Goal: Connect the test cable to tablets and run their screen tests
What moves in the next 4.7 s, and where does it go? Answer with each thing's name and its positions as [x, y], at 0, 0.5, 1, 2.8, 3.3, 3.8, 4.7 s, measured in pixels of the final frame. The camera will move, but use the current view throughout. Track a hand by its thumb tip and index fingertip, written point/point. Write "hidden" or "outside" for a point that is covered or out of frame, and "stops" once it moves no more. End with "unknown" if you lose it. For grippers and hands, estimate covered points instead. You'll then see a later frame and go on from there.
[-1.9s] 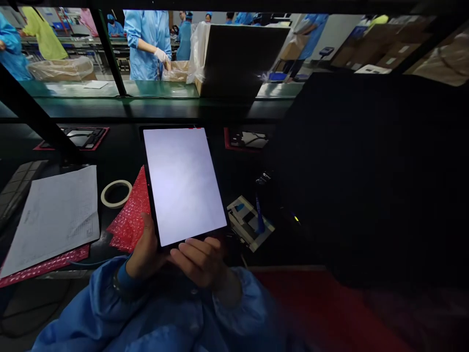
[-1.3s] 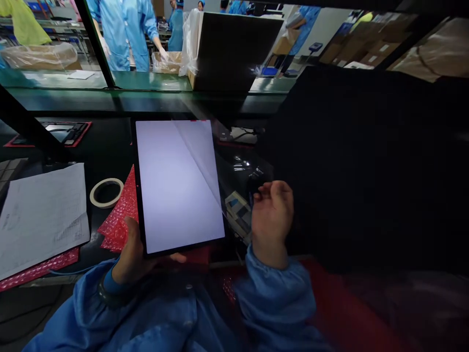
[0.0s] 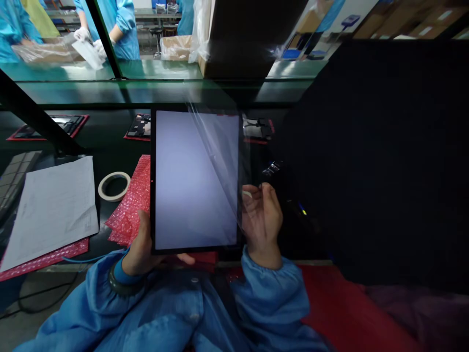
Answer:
black tablet screen panel: [196, 180] [196, 178] [198, 153] hidden hidden hidden [193, 165]
clear protective film: [220, 156] [222, 157] [225, 132] [216, 130] [212, 132] [201, 153] [204, 158]
left hand: [143, 214]/[191, 221] [144, 211]/[185, 211] [154, 181]/[191, 191] unknown
right hand: [263, 181]/[259, 188] [267, 175]/[262, 182] [267, 144]/[262, 153] [257, 158]/[255, 163] [262, 160]/[255, 166] [274, 161]/[253, 168] [221, 157]/[211, 147]

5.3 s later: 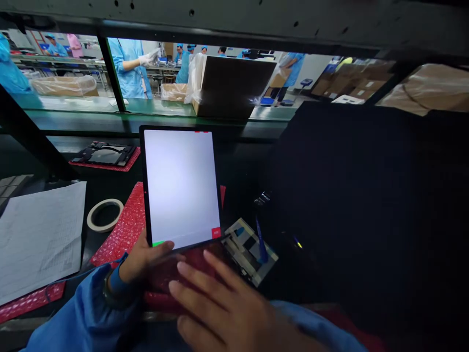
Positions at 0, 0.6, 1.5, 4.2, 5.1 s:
clear protective film: [192, 269] [193, 284] [194, 278] [191, 205] hidden
right hand: [188, 324]/[177, 329] [233, 210]/[229, 205] [239, 220]/[237, 217] [288, 237]/[245, 206] [225, 246]/[224, 236]

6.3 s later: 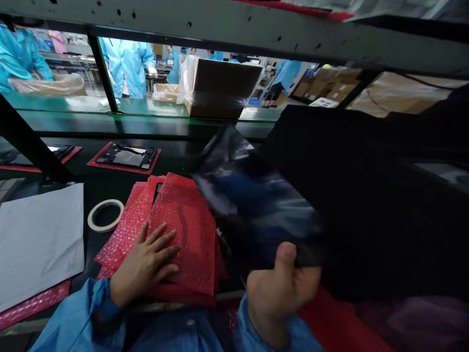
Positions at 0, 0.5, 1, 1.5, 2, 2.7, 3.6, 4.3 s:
black tablet screen panel: [256, 200] [181, 224] [180, 220] [180, 223] [180, 223] [180, 223] [180, 223] [185, 223]
blue pen: [259, 228] [259, 228] [259, 228] [259, 228] [259, 228] [259, 228] [259, 228] [261, 217]
orange flex test cable: hidden [236, 258] hidden hidden hidden [223, 251] [233, 242] [233, 242]
left hand: [175, 264]/[180, 249] [150, 258]/[160, 235] [195, 256]/[208, 237] [212, 254]/[213, 255] [216, 260]/[215, 255] [209, 254]/[216, 245] [200, 242]/[207, 232] [186, 231]/[187, 229]
right hand: [285, 242]/[290, 231] [175, 269]/[161, 255] [216, 260]/[211, 249] [221, 263]/[218, 256] [224, 257]/[213, 250] [220, 255]/[212, 245] [235, 234]/[228, 227] [259, 217]/[258, 209]

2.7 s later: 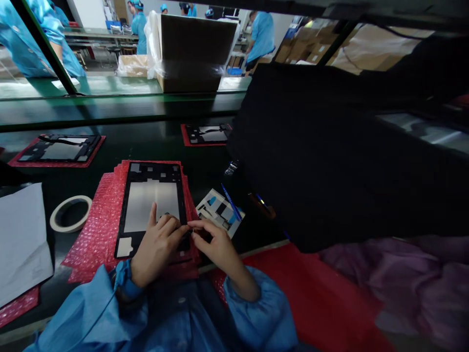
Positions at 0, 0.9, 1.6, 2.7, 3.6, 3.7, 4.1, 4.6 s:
blue pen: [232, 202] [232, 202] [230, 190] [230, 224] [226, 201] stops
orange flex test cable: [192, 230] [200, 220] stops
left hand: [183, 234]/[191, 224] [173, 225]/[179, 214] [158, 216]/[161, 214] [158, 216]/[164, 203] [138, 209]/[141, 197] [136, 207]/[135, 192] [139, 196]/[132, 197] [141, 194]/[131, 194]
right hand: [194, 233]/[186, 225] [208, 210]/[202, 204] [231, 190]/[230, 182] [215, 203]/[211, 205] [234, 171]/[239, 156] [223, 177]/[225, 163] [179, 228]/[173, 217] [180, 227]/[174, 219]

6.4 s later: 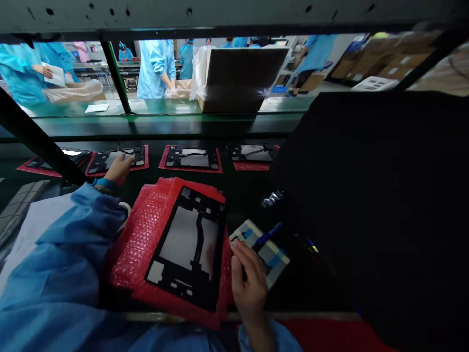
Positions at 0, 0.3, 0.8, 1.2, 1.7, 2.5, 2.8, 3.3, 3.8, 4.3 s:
black tablet screen panel: [117, 159] [121, 175] stops
black tablet screen panel: [188, 244] [190, 244] [173, 235] [164, 234] [185, 243] [180, 245] stops
orange flex test cable: [244, 265] [244, 265] [243, 252] [240, 254] [240, 254] [240, 254] [236, 239] [229, 246] [220, 251] [218, 251]
red bubble wrap sheet: [119, 163] [121, 178] stops
stack of red bubble wrap sheets: [152, 242] [161, 239] [160, 242] [156, 242] [175, 247] [168, 247] stops
left hand: [146, 158]/[145, 153] [191, 251]/[200, 224] [169, 234]/[169, 216] [150, 222]/[130, 207] [165, 232]/[153, 211] [183, 234]/[180, 210] [192, 241]/[188, 219] [195, 235]/[196, 231] [201, 242]/[201, 241] [201, 244]/[202, 243]
right hand: [234, 258]/[228, 245] [250, 257]/[246, 243] [240, 262]/[236, 250] [207, 238]/[206, 226] [211, 227]/[211, 212] [247, 251]/[243, 253] [230, 241]/[226, 241] [230, 241]/[215, 241] [215, 248]/[211, 253] [215, 249]/[210, 254]

